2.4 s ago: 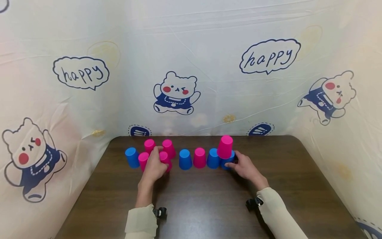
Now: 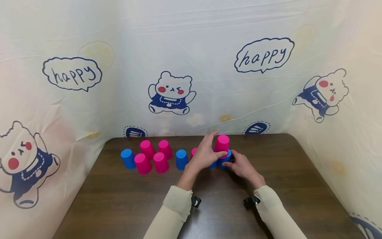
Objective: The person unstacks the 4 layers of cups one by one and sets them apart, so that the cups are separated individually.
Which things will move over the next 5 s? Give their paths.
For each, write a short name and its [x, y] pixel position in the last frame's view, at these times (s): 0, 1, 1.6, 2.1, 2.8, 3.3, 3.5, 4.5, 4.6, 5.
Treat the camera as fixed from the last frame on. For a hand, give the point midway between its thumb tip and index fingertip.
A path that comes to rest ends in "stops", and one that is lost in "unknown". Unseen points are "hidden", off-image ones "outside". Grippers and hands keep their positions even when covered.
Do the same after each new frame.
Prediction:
pink plastic cup: [222, 145] [223, 144] [220, 145] [214, 148] [193, 154] [168, 159] [153, 160] [127, 177] stops
left hand: [217, 142] [220, 142] [217, 143] [211, 144] [191, 150] [164, 154] [150, 155] [122, 174] stops

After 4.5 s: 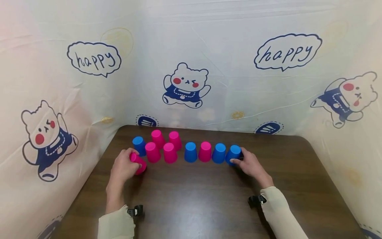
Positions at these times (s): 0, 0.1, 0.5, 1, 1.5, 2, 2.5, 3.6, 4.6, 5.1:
left hand: [133, 161] [133, 161] [134, 162] [133, 159] [133, 145] [166, 142] [188, 146] [189, 147] [188, 149] [188, 151]

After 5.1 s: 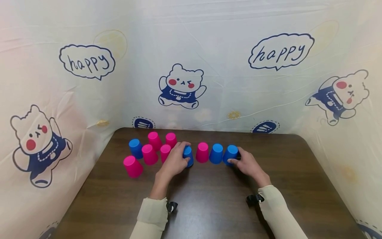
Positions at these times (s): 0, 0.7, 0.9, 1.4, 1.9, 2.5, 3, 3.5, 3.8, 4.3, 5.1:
blue plastic cup: [188, 157] [184, 160] [182, 161] [171, 168] [154, 172] stops
left hand: [185, 152] [181, 156] [179, 158] [168, 164] [150, 168] [146, 167] [147, 166] [146, 167] [146, 166] [159, 152] [198, 143]

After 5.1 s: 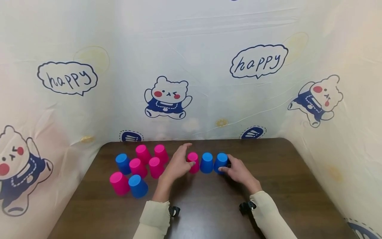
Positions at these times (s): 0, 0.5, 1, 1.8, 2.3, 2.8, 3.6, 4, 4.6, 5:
pink plastic cup: [193, 163] [194, 163] [191, 164] [179, 172] [169, 177] [161, 182] [156, 185] [158, 185] [153, 185] [153, 185]
left hand: [188, 154] [191, 157] [188, 160] [175, 168] [166, 174] [157, 178] [152, 179] [152, 179] [160, 169] [169, 163]

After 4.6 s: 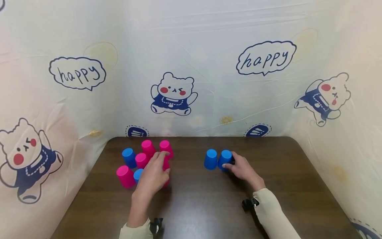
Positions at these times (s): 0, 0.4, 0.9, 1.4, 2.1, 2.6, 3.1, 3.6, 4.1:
blue plastic cup: [211, 159] [211, 159] [211, 159] [211, 159] [213, 159] [208, 159] [194, 156] [181, 155] [178, 155]
left hand: [165, 164] [174, 158] [196, 156] [206, 152] [210, 154] [205, 155] [189, 152] [174, 151] [171, 152]

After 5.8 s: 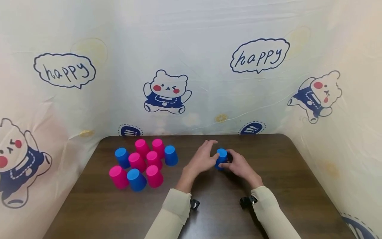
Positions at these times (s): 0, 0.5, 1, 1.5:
blue plastic cup: [221, 159] [221, 159] [221, 158] [204, 162]
left hand: [212, 148] [220, 152] [217, 155] [202, 160]
right hand: [216, 158] [228, 161] [233, 162] [229, 164]

